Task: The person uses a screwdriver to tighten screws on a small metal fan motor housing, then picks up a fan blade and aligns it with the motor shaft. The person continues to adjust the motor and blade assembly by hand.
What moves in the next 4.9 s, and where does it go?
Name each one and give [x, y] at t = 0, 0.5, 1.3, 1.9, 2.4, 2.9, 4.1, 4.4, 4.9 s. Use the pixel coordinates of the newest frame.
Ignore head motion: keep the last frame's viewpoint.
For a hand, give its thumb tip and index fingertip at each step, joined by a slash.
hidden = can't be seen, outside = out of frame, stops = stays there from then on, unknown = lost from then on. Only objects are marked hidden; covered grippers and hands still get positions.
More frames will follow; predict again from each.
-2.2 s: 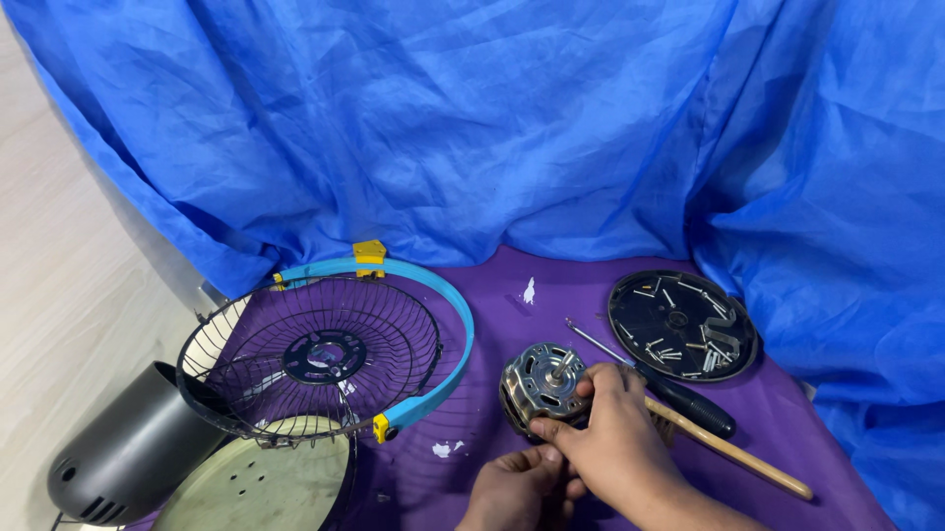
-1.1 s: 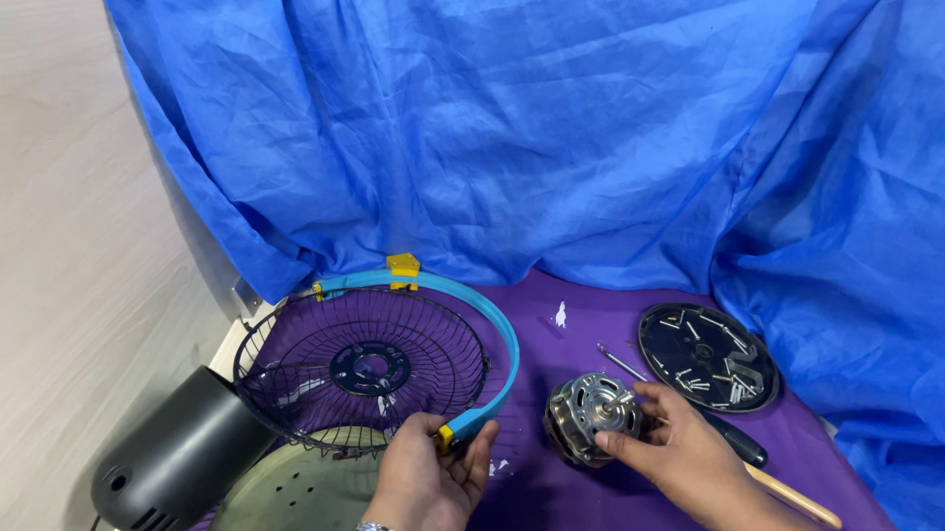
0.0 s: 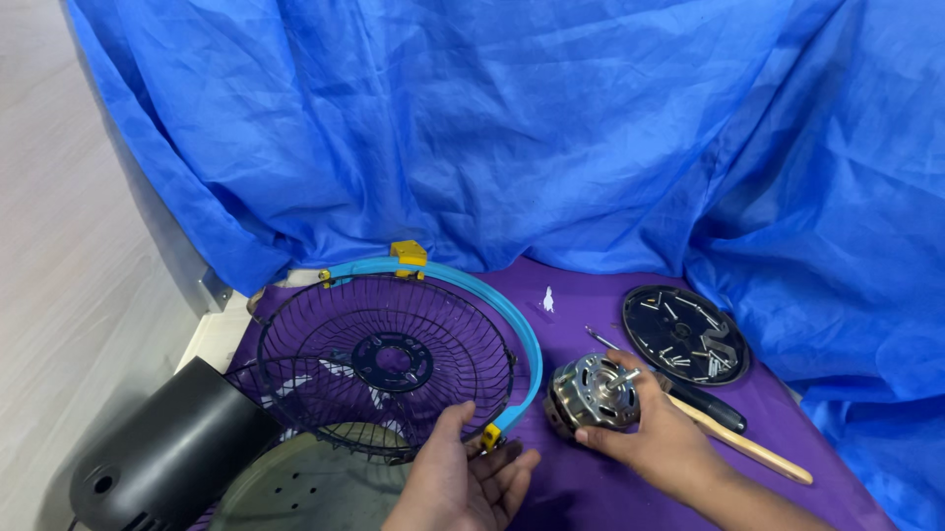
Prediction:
black wire fan guard with blue bracket: [393, 360] [395, 361] [480, 340] [470, 324] [476, 306] [528, 326] [537, 371] [536, 373] [562, 268]
round metal base plate with four holes: [313, 490] [313, 490] [313, 490] [313, 490] [313, 490] [313, 490] [341, 308] [388, 352] [488, 447]
left hand: [466, 403]/[500, 433] [461, 424]/[488, 428] [492, 433]/[541, 443] [495, 432]/[531, 424] [519, 404]/[555, 415] [481, 461]/[467, 423] [318, 265]/[338, 227] [311, 239]/[304, 224] [579, 306]/[533, 282]
right hand: [574, 433]/[615, 349] [565, 435]/[613, 357] [582, 405]/[620, 357] [675, 326]/[640, 337] [599, 332]/[598, 333] [666, 344]/[662, 345] [663, 364]/[668, 337] [639, 355]/[655, 314] [630, 240]/[627, 212]

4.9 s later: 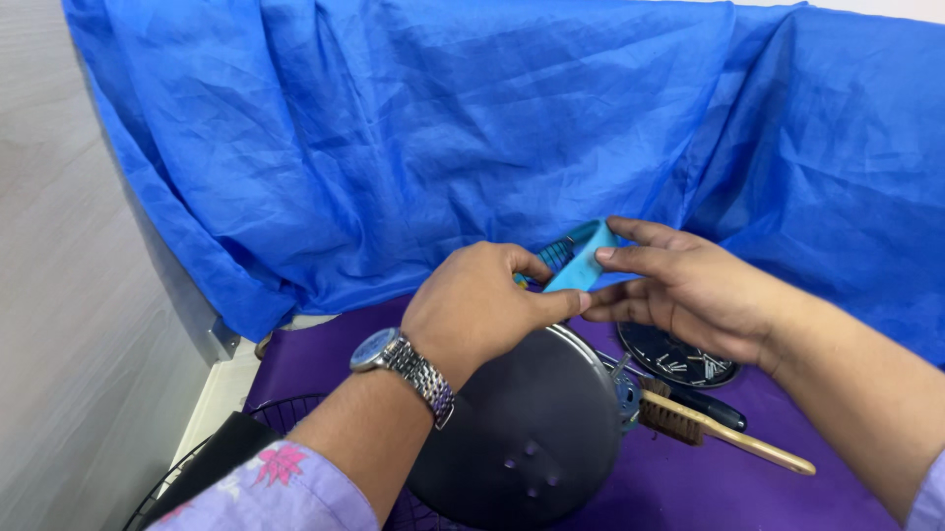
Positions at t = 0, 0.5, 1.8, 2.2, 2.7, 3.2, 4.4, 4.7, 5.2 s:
black wire fan guard with blue bracket: [558, 280] [538, 289] [527, 248] [547, 226] [505, 328] [506, 330] [584, 235] [598, 228] [536, 254]
small metal fan motor: [623, 395] [599, 398] hidden [594, 350] stops
round metal base plate with four holes: [517, 425] [492, 398] [491, 381] [466, 401] [387, 375] [398, 335] [610, 392] [624, 396] [604, 421]
left hand: [579, 302]/[536, 292] [526, 286]/[494, 286] [493, 240]/[475, 276] [452, 155]/[456, 206] [384, 209]/[387, 243] [295, 213]/[287, 230] [527, 257]/[533, 298] [532, 276]/[579, 320] [540, 300]/[569, 336]
right hand: [612, 250]/[606, 233] [569, 442]/[618, 365] [578, 324]/[564, 297] [610, 321]/[612, 284] [606, 292]/[616, 279] [637, 302]/[661, 297] [644, 264]/[580, 269] [631, 259]/[575, 251] [609, 307]/[594, 275]

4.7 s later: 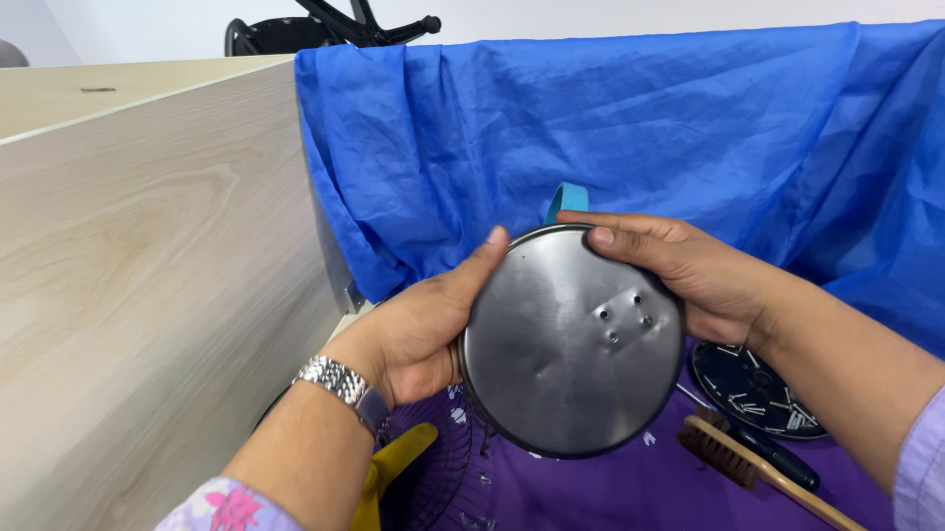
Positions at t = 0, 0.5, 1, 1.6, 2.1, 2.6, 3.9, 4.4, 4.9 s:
black wire fan guard with blue bracket: [567, 204] [515, 225] [488, 265] [469, 402] [469, 414] [483, 376] [496, 357] [490, 353] [487, 354]
round metal base plate with four holes: [573, 341] [555, 361] [560, 346] [526, 262] [525, 283] [498, 230] [455, 163] [452, 171] [466, 147]
left hand: [501, 236]/[552, 286] [516, 264]/[543, 299] [480, 231]/[522, 256] [409, 161]/[501, 215] [454, 214]/[498, 223] [320, 178]/[462, 197] [373, 182]/[489, 190] [398, 178]/[487, 202] [403, 186]/[483, 198]
right hand: [592, 229]/[558, 231] [573, 270]/[571, 251] [602, 265]/[588, 255] [506, 147]/[510, 155] [472, 162]/[478, 174] [576, 163]/[539, 162] [536, 208]/[521, 212] [529, 196]/[522, 201] [552, 185]/[548, 193]

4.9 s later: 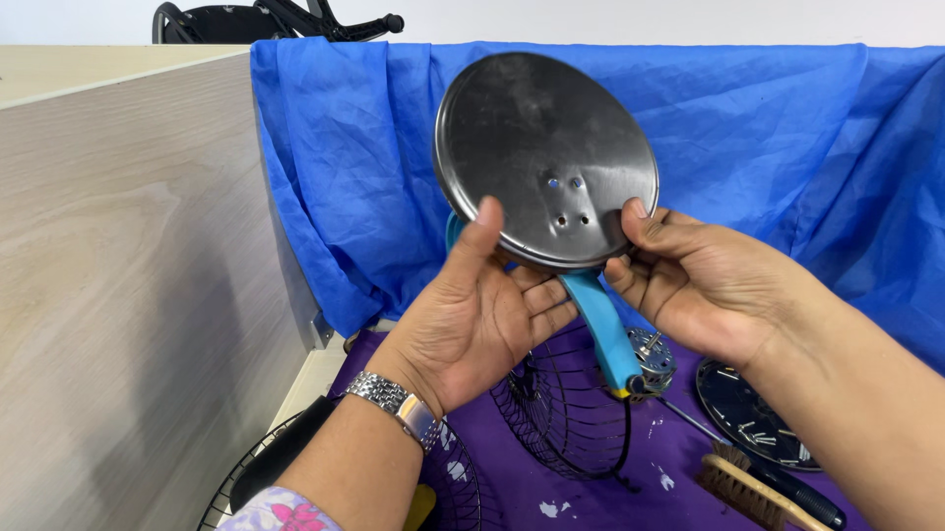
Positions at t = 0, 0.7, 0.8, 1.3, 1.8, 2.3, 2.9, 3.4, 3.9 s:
left hand: [482, 198]/[559, 214] [556, 258]/[568, 234] [556, 259]/[570, 235] [555, 248]/[567, 231] [558, 252]/[569, 233] [554, 253]/[564, 238] [560, 262]/[571, 241] [567, 272]/[573, 237] [553, 262]/[564, 230]
right hand: [634, 204]/[628, 212] [621, 214]/[615, 217] [619, 216]/[613, 219] [633, 211]/[621, 219] [627, 211]/[621, 217] [624, 217]/[619, 224] [627, 215]/[626, 221] [623, 214]/[617, 219] [621, 221]/[611, 218]

